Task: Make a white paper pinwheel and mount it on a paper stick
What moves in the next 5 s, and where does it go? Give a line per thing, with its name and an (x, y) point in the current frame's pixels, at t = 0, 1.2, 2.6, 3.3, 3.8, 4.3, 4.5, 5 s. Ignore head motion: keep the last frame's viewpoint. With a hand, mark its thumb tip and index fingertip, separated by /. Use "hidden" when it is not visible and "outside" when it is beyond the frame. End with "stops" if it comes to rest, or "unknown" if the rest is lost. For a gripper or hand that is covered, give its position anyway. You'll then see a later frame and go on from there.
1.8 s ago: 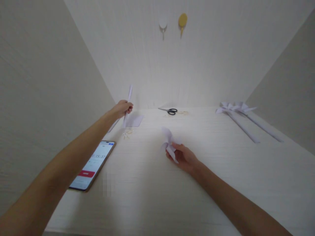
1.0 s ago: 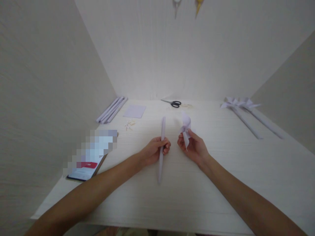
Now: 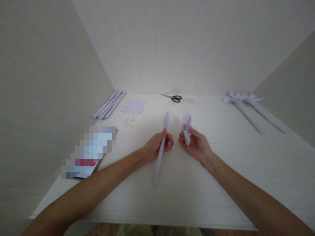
rolled white paper stick: (161, 147) (165, 148) (156, 160) (157, 163) stops
white paper pinwheel head: (187, 127) (186, 127) (187, 126) (182, 128) (180, 128) (178, 131) stops
left hand: (168, 128)/(172, 142) (170, 130)/(177, 137) (171, 132)/(175, 129) (173, 133)/(178, 138) (173, 133)/(172, 145) stops
right hand: (185, 128)/(186, 127) (185, 128)/(186, 129) (187, 128)/(187, 128) (182, 128)/(181, 128) (181, 129)/(180, 129) (178, 130)/(179, 130) (178, 131)/(178, 131) (180, 129)/(178, 130)

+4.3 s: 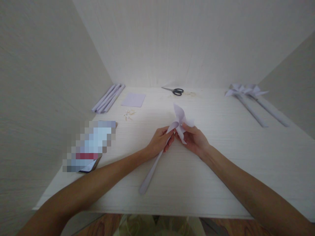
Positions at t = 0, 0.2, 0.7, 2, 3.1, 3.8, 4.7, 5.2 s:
rolled white paper stick: (158, 157) (158, 157) (161, 158) (167, 139) (166, 127) (169, 126) (211, 116) (246, 112)
white paper pinwheel head: (180, 124) (179, 124) (180, 123) (163, 103) (159, 92) (160, 91) (201, 83) (234, 86)
left hand: (176, 128)/(174, 139) (175, 128)/(173, 140) (175, 127)/(174, 138) (169, 120)/(171, 117) (169, 120)/(168, 112) (172, 122)/(167, 118) (175, 125)/(171, 120) (173, 127)/(172, 123)
right hand: (180, 124)/(180, 123) (180, 124)/(180, 124) (182, 122)/(179, 124) (164, 143)/(172, 145) (164, 152)/(174, 145) (166, 141)/(177, 143) (209, 125)/(211, 119) (247, 118)/(245, 115)

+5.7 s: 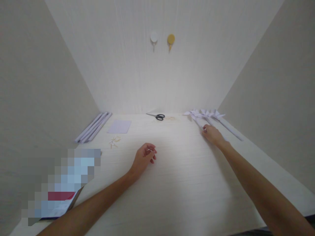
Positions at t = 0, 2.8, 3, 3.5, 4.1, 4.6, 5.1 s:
left hand: (156, 152)/(154, 148) (135, 142)/(136, 136) (128, 129)/(128, 126) (126, 131)/(123, 132) (127, 132)/(123, 131) (127, 130)/(123, 131) (127, 130)/(125, 129)
right hand: (204, 131)/(203, 129) (159, 140)/(157, 140) (146, 131)/(142, 130) (140, 130)/(136, 128) stops

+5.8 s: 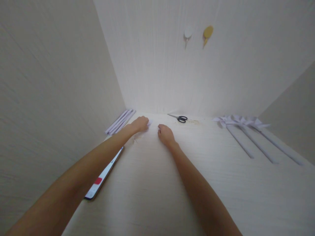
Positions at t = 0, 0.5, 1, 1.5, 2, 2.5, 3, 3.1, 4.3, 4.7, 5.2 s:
square white paper sheet: (148, 124) (145, 125) (133, 116) hidden (198, 177) (182, 170) (181, 171) (181, 172) (185, 167) (188, 160) (188, 159)
left hand: (146, 126)/(146, 126) (145, 122)/(145, 122) (138, 107)/(137, 108) (146, 108)/(139, 113) (172, 147)/(166, 151) (170, 152)/(168, 153) (171, 152)/(169, 155) (173, 153)/(170, 156) (178, 163)/(174, 143) (180, 167)/(179, 153) (175, 160)/(179, 159)
right hand: (161, 130)/(158, 127) (161, 130)/(158, 127) (161, 130)/(158, 128) (169, 134)/(165, 132) (198, 165)/(200, 148) (194, 178)/(184, 173) (192, 175)/(189, 162) (194, 176)/(191, 168) (199, 170)/(195, 161) (200, 162)/(198, 154) (201, 164)/(200, 159)

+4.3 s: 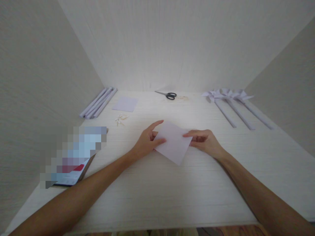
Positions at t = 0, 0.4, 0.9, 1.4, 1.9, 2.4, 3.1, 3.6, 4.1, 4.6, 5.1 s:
square white paper sheet: (173, 142) (177, 134) (177, 133) (176, 127) (175, 125) (183, 130) (185, 139) (172, 157) (170, 157) stops
left hand: (167, 139)/(162, 121) (169, 144)/(168, 130) (164, 137)/(168, 136) (163, 131)/(162, 135) (164, 130)/(158, 135) (174, 145)/(170, 150) (169, 137)/(171, 134) (168, 139)/(173, 134) (168, 141)/(170, 139) (168, 138)/(168, 138) (168, 137)/(167, 140)
right hand: (188, 144)/(183, 136) (189, 136)/(187, 129) (189, 138)/(189, 134) (189, 131)/(190, 132) (190, 127)/(193, 126) (186, 135)/(185, 136) (177, 142)/(178, 138) (168, 165)/(166, 159) (166, 165)/(164, 161) (165, 164)/(164, 163) (165, 164)/(165, 164)

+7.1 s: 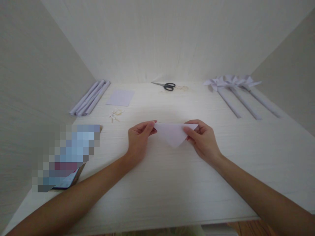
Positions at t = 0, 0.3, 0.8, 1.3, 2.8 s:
right hand: (184, 127)/(186, 124) (196, 118)/(195, 116) (200, 118)/(199, 116) (202, 118)/(201, 119) (196, 119)/(197, 121)

